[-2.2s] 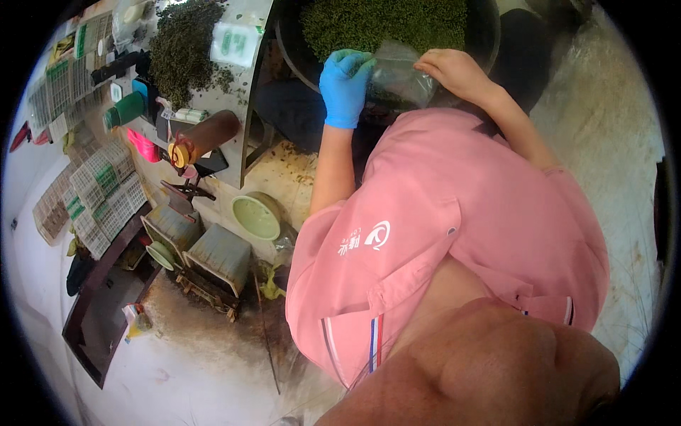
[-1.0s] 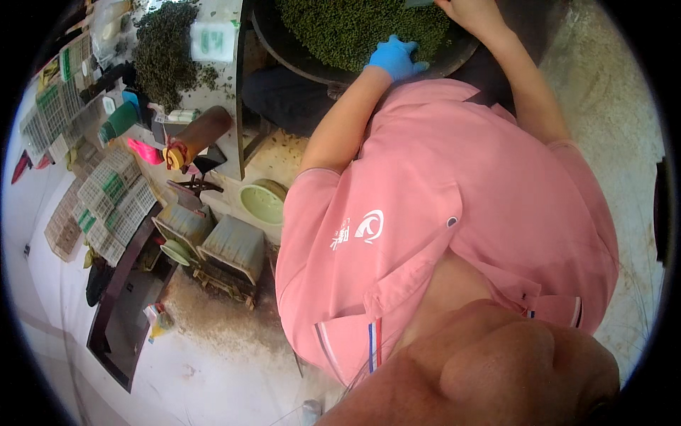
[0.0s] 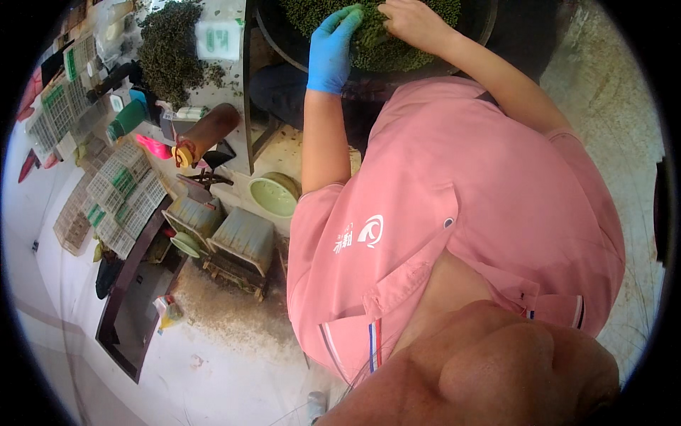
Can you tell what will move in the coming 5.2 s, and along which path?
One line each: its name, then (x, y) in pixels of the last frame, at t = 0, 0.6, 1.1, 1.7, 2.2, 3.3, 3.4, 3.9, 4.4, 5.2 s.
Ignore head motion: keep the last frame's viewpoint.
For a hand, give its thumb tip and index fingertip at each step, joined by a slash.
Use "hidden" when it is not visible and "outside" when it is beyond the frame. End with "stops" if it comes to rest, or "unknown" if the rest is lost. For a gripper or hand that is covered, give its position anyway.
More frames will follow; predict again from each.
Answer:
small clear plastic bag: (371, 27) (391, 22) (397, 16) (404, 8) (386, 11) hidden hidden hidden hidden hidden
small clear plastic bag: hidden hidden hidden hidden hidden (219, 32) (222, 33) (384, 17) (395, 46) outside
left hand: (369, 26)/(360, 10) (390, 35)/(383, 14) (394, 23)/(385, 7) (398, 58)/(395, 49) (378, 15)/(368, 6) (263, 23)/(225, 27) (268, 35)/(232, 38) (355, 33)/(355, 24) (371, 47)/(365, 38) (418, 58)/(413, 29)
right hand: (390, 28)/(398, 29) (406, 31)/(411, 31) (414, 27)/(421, 29) (425, 16)/(426, 12) (411, 25)/(411, 23) (409, 14)/outside (407, 14)/outside (409, 7)/outside (425, 44)/(420, 38) (476, 1)/outside

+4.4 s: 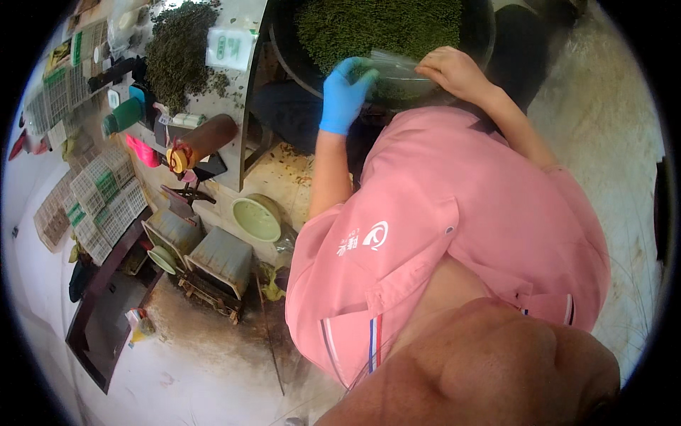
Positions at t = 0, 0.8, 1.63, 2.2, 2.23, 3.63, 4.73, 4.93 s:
small clear plastic bag: (397, 75) (453, 32) (405, 52) (382, 50) (383, 50) (388, 51) hidden hidden
small clear plastic bag: hidden hidden hidden hidden hidden hidden (229, 46) (379, 26)
handful of green peppercorns: hidden (401, 70) (381, 59) (378, 51) (379, 50) hidden hidden hidden
left hand: (375, 74)/(370, 65) (414, 88)/(412, 60) (399, 79)/(399, 56) (389, 65)/(375, 38) (388, 64)/(378, 38) (386, 56)/(376, 48) (276, 47)/(252, 44) (352, 49)/(351, 43)
right hand: (425, 74)/(420, 69) (475, 36)/(476, 32) (413, 56)/(422, 56) (400, 63)/(408, 64) (400, 63)/(408, 63) (411, 63)/(401, 56) (412, 51)/(402, 35) (418, 35)/(407, 7)

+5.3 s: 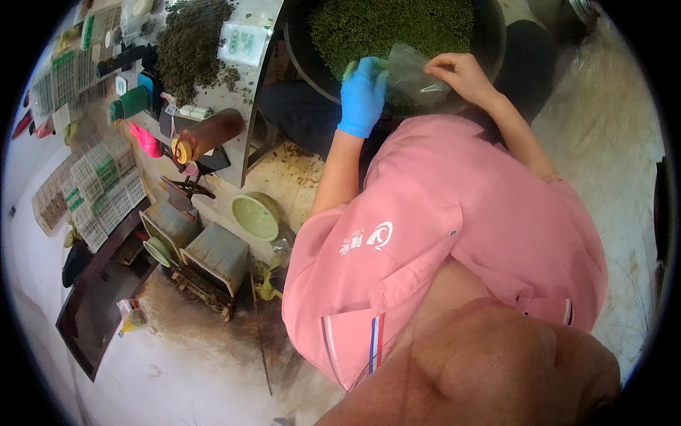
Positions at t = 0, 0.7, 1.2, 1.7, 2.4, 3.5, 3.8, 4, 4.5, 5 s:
small clear plastic bag: (414, 75) (442, 42) (451, 50) (419, 56) (387, 56) (409, 60) (411, 60) (415, 65) (404, 60) (403, 61)
handful of green peppercorns: hidden hidden (403, 77) (385, 66) (381, 56) hidden hidden hidden hidden hidden
left hand: (383, 73)/(385, 65) (378, 66)/(361, 54) (416, 97)/(403, 65) (400, 81)/(403, 63) (388, 70)/(381, 46) (405, 68)/(396, 43) (398, 66)/(401, 49) (409, 70)/(410, 60) (406, 68)/(396, 58) (385, 61)/(387, 51)
right hand: (432, 74)/(429, 68) (458, 51)/(462, 51) (471, 55)/(472, 52) (428, 69)/(436, 66) (407, 68)/(414, 68) (429, 77)/(428, 75) (433, 74)/(429, 71) (429, 74)/(429, 72) (426, 77)/(421, 72) (424, 70)/(420, 65)

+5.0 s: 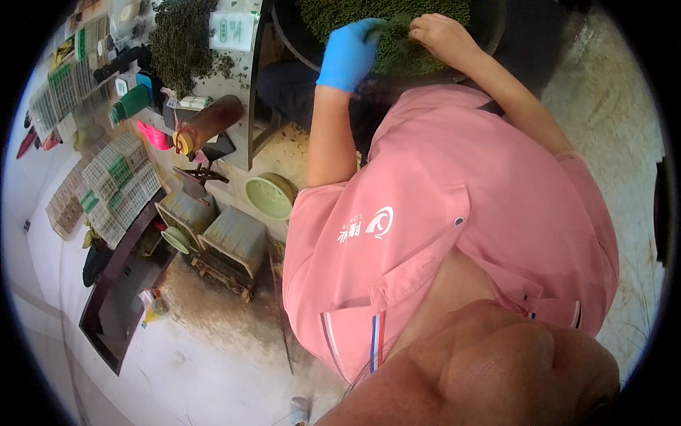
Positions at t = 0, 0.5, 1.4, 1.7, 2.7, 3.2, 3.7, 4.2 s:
small clear plastic bag: (397, 31) (407, 13) (398, 19) (382, 21) hidden hidden hidden hidden
small clear plastic bag: hidden hidden hidden hidden (229, 33) (392, 42) (396, 51) (451, 6)
left hand: (377, 33)/(378, 22) (394, 59)/(394, 52) (386, 19)/(382, 5) (372, 20)/(363, 15) (281, 27)/(261, 24) (371, 49)/(372, 40) (400, 64)/(401, 54) (412, 53)/(408, 29)
right hand: (421, 39)/(416, 34) (430, 26)/(425, 21) (418, 34)/(413, 28) (411, 36)/(398, 24) (421, 26)/(414, 16) (419, 40)/(416, 33) (421, 50)/(404, 41) (473, 14)/(476, 11)

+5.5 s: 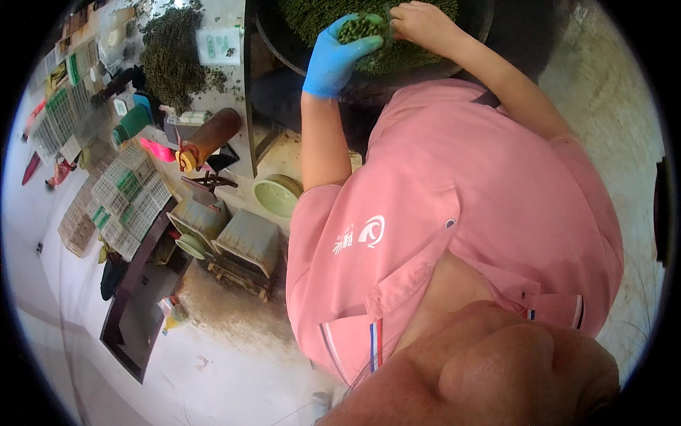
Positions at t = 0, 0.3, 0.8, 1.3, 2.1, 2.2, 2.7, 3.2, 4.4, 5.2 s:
small clear plastic bag: (386, 29) (373, 27) (367, 26) (365, 21) (368, 32) (368, 32) hidden hidden hidden hidden
small clear plastic bag: hidden hidden hidden hidden hidden hidden hidden (222, 47) (367, 37) (407, 35)
left hand: (379, 41)/(376, 21) (380, 42)/(365, 17) (378, 41)/(365, 15) (371, 36)/(352, 16) (370, 40)/(352, 28) (369, 38)/(358, 31) (168, 1)/outside (269, 35)/(236, 38) (346, 46)/(339, 35) (397, 50)/(396, 35)
right hand: (398, 33)/(405, 30) (394, 35)/(400, 35) (387, 38)/(393, 37) (390, 39)/(391, 36) (389, 49)/(388, 47) (391, 48)/(387, 46) (373, 33)/(350, 10) (389, 33)/(375, 18) (393, 32)/(377, 15) (430, 30)/(421, 25)

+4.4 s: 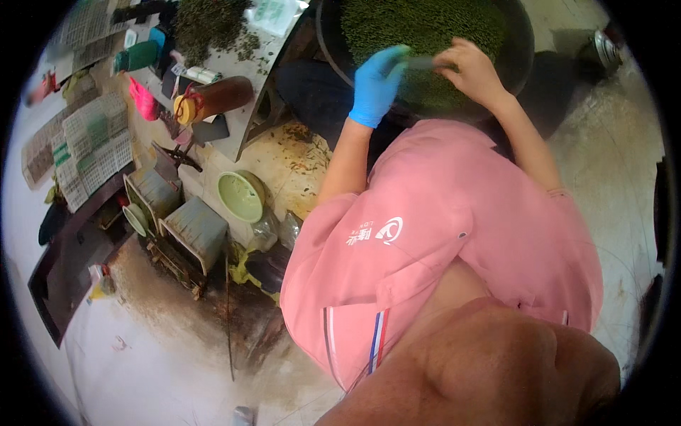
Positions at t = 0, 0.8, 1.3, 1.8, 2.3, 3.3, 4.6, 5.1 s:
small clear plastic bag: (419, 64) (452, 76) (480, 67) (483, 68) (485, 71) hidden hidden hidden
left hand: (397, 63)/(397, 51) (441, 84)/(445, 72) (418, 89)/(428, 70) (418, 66)/(416, 44) (389, 64)/(387, 52) (311, 36)/(308, 23) (409, 78)/(404, 65) (416, 75)/(415, 71)
right hand: (441, 69)/(436, 49) (470, 80)/(464, 73) (498, 71)/(500, 68) (505, 71)/(507, 67) (507, 73)/(509, 69) (505, 73)/(507, 69) (507, 72)/(509, 68) (512, 76)/(512, 72)

